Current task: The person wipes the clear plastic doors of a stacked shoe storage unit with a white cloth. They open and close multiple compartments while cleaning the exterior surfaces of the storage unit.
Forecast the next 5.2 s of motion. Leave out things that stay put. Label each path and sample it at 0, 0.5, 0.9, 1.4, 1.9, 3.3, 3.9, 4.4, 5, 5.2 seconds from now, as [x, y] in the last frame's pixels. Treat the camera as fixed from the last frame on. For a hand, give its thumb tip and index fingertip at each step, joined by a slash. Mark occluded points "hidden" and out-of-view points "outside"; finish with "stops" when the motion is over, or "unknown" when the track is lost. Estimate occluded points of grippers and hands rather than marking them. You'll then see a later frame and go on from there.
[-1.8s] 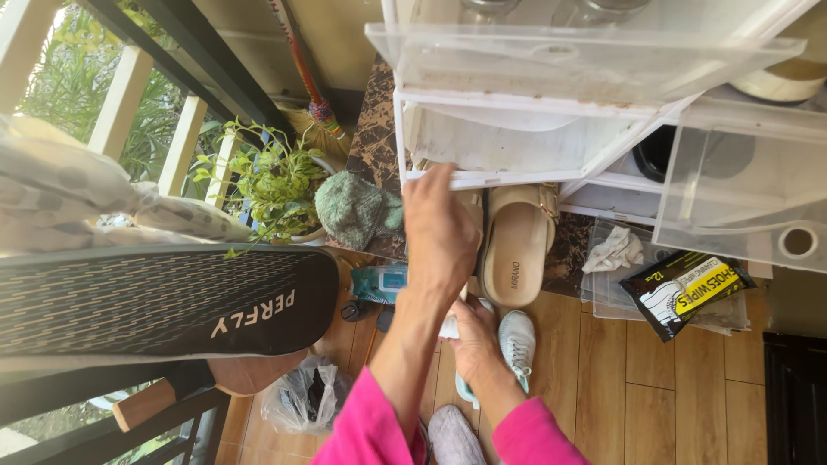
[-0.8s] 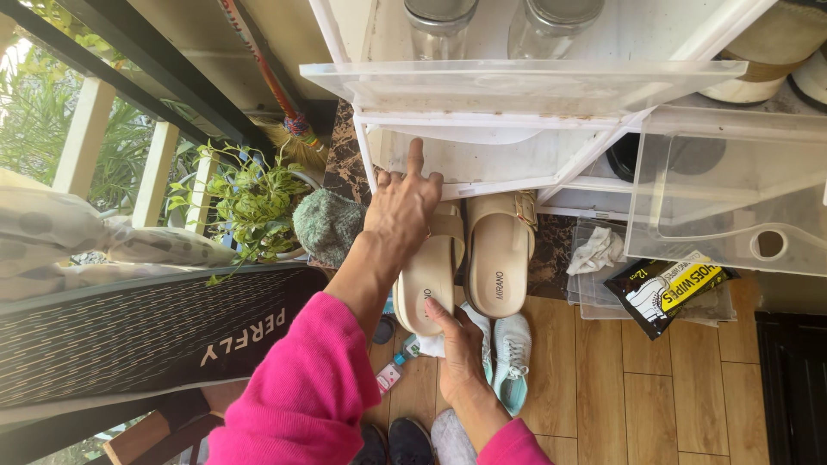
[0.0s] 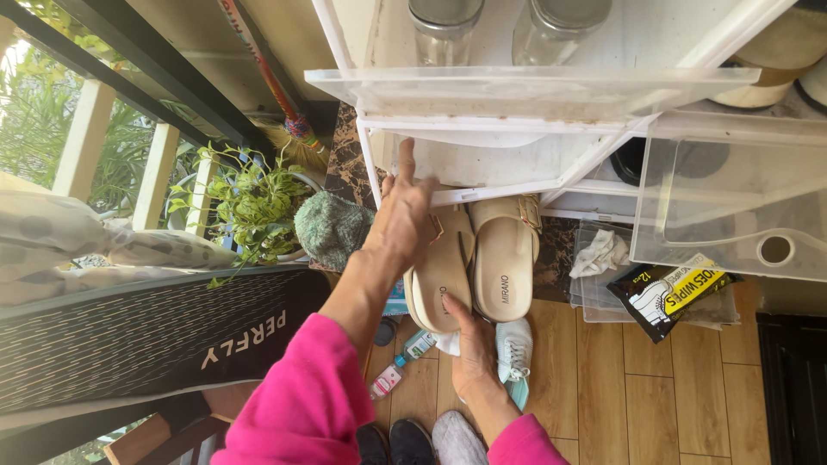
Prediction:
beige buckle sandal: [441, 265] [441, 252] [440, 244] [437, 225] [445, 187] [465, 181] stops
beige buckle sandal: [505, 256] [505, 256] [505, 256] [505, 256] [505, 256] [511, 251] [510, 237] [508, 212] [508, 201] [508, 201]
white wiping cloth: [447, 344] [431, 323] hidden hidden hidden [501, 331] [491, 312] [504, 224] [513, 279] [522, 235]
left hand: [420, 227]/[434, 184] [425, 146]/[416, 111] [424, 143]/[412, 113] [426, 145]/[411, 128] [428, 142]/[412, 124] [479, 175]/[473, 180] [479, 175]/[471, 179] [478, 178]/[475, 178] [475, 250]/[466, 233] [496, 220]/[496, 206]
right hand: [449, 301]/[447, 292] [448, 274]/[446, 274] [446, 264]/[440, 272] [445, 239]/[438, 248] [439, 196]/[435, 207] [506, 285]/[505, 302] [507, 257]/[505, 277] [521, 180]/[515, 198] [510, 269]/[512, 263] [509, 225]/[502, 223]

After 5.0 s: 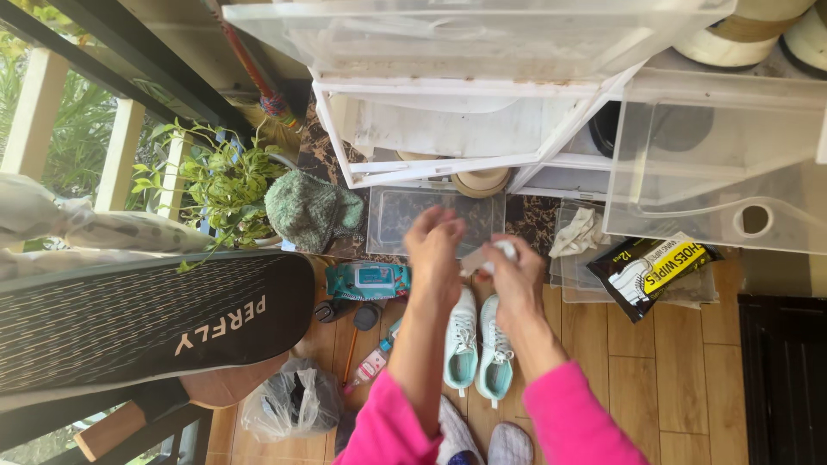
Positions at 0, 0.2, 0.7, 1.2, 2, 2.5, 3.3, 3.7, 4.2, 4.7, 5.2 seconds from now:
white wiping cloth: [488, 256] [497, 209] [484, 223] [550, 313] outside hidden hidden hidden hidden hidden hidden
left hand: [449, 226]/[440, 208] [470, 194]/[470, 178] [456, 206]/[446, 179] [470, 262]/[485, 262] [783, 180]/[680, 65] unknown
right hand: [485, 246]/[487, 239] [484, 199]/[477, 196] [480, 215]/[484, 199] [560, 314]/[550, 285] outside unknown

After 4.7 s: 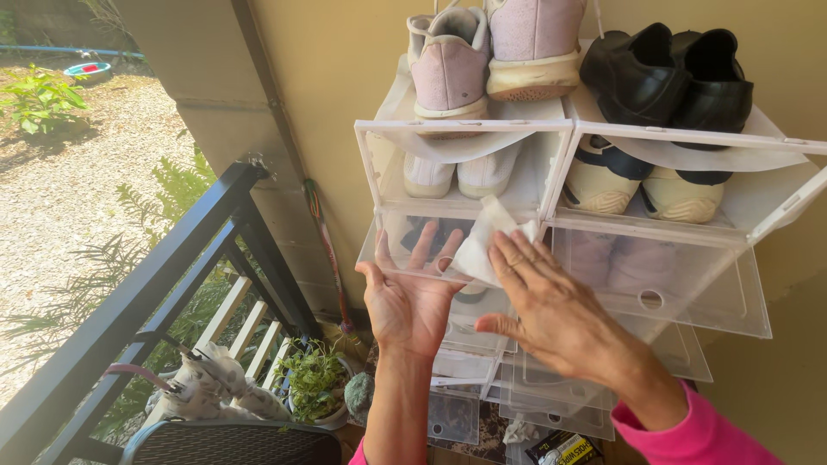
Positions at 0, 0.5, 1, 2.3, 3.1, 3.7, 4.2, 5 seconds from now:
white wiping cloth: [491, 243] [492, 258] [483, 253] [521, 167] [502, 168] [512, 173] [674, 232] [575, 232]
clear plastic shoe box door: [450, 248] [448, 251] [449, 248] [447, 199] [486, 170] [480, 160] [480, 148] [480, 148]
clear plastic shoe box door: [653, 278] [653, 278] [653, 278] [653, 278] [653, 278] [653, 278] [653, 278] [683, 269]
left hand: [353, 261]/[386, 225] [354, 267]/[385, 232] [352, 268]/[390, 231] [362, 201]/[355, 172] [403, 137]/[394, 107] [403, 137]/[386, 101] [558, 280]/[538, 255] [562, 245]/[589, 234]
right hand: [476, 332]/[495, 243] [527, 300]/[513, 271] [510, 281]/[499, 264] [544, 173]/[559, 166] [522, 174]/[527, 164] [537, 171]/[533, 166] [706, 229]/[722, 228] [564, 308]/[580, 236]

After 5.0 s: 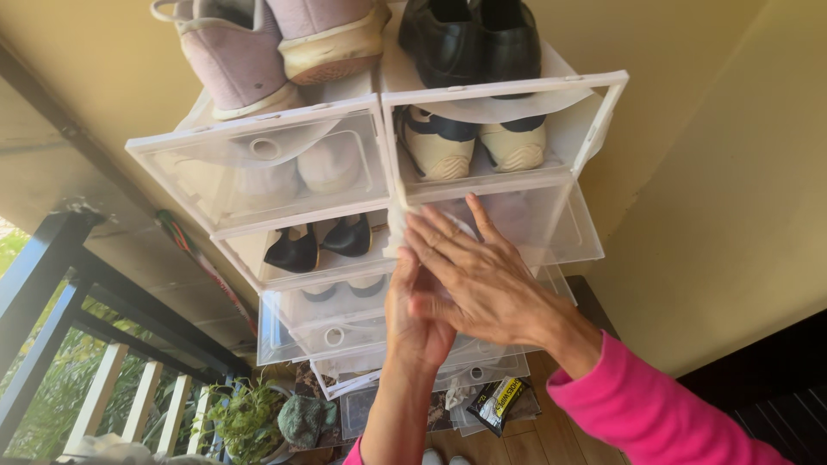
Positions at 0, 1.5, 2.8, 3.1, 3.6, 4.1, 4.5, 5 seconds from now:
white wiping cloth: [403, 230] [410, 224] [410, 210] [455, 194] [534, 181] [567, 232] [564, 178] [464, 237]
right hand: [415, 315]/[414, 229] [425, 308]/[414, 227] [398, 237]/[417, 199] [441, 212]/[447, 194] [520, 196]/[548, 180] [575, 277]/[569, 245] [614, 155]/[608, 144] [487, 266]/[464, 258]

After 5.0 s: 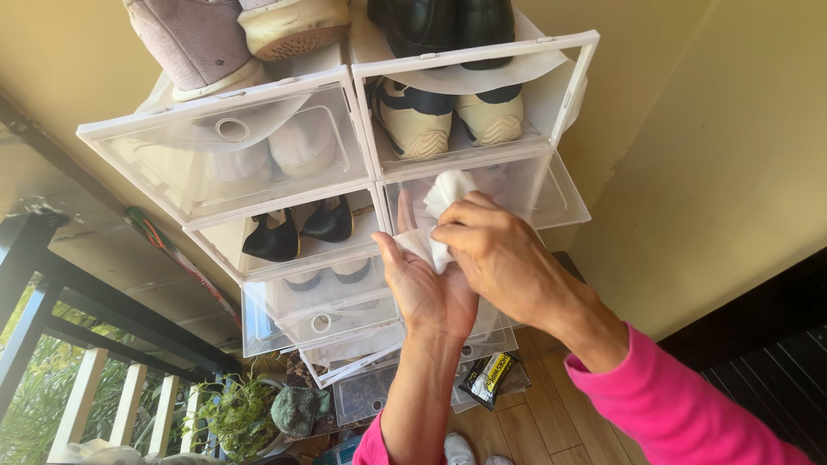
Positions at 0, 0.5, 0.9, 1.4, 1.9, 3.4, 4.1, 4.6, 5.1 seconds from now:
white wiping cloth: [441, 213] [389, 187] [379, 200] [474, 217] [485, 199] [551, 158] [468, 184] [359, 187] [480, 220]
clear plastic shoe box door: [486, 201] [486, 202] [490, 194] [479, 209] [479, 208] [475, 209] [463, 211] [476, 200] [468, 207]
left hand: [370, 232]/[407, 185] [363, 237]/[407, 187] [364, 234]/[421, 187] [366, 239]/[403, 194] [366, 234]/[405, 191] [394, 232]/[444, 190] [337, 255]/[374, 205] [357, 246]/[385, 203] [352, 244]/[378, 200]
right hand: [464, 241]/[442, 234] [414, 186]/[404, 177] [401, 222]/[393, 218] [512, 235]/[488, 229] [506, 227]/[492, 222] [549, 164]/[551, 159] [487, 209]/[479, 186] [378, 200]/[370, 202] [498, 242]/[494, 238]

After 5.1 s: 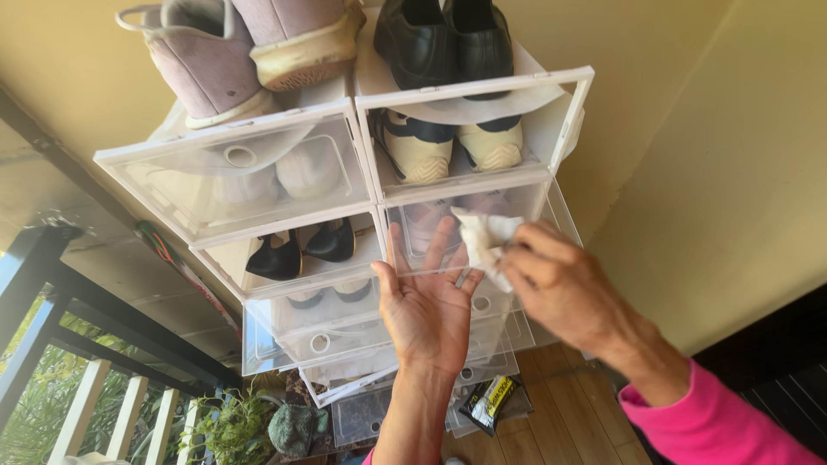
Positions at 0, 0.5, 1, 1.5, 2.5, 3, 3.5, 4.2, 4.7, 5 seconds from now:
white wiping cloth: [488, 243] [487, 222] [569, 192] [581, 182] [572, 166] [567, 237] [423, 284] [428, 280] [459, 273] [519, 263]
clear plastic shoe box door: [478, 230] [480, 233] [485, 228] [474, 158] [476, 144] [469, 156] stops
left hand: [368, 262]/[393, 221] [370, 260]/[395, 218] [366, 260]/[395, 221] [428, 179]/[372, 146] [405, 131]/[401, 96] [437, 313]/[420, 289] [439, 335]/[410, 308] [448, 340]/[406, 307] [450, 339]/[411, 305] [451, 338]/[414, 304]
right hand: [505, 265]/[502, 261] [496, 241]/[499, 243] [578, 195]/[585, 195] [579, 175]/[590, 145] [558, 141]/[582, 110] [567, 220]/[557, 209] [436, 293]/[422, 272] [432, 290]/[432, 268] [469, 286]/[461, 268] [530, 258]/[516, 244]

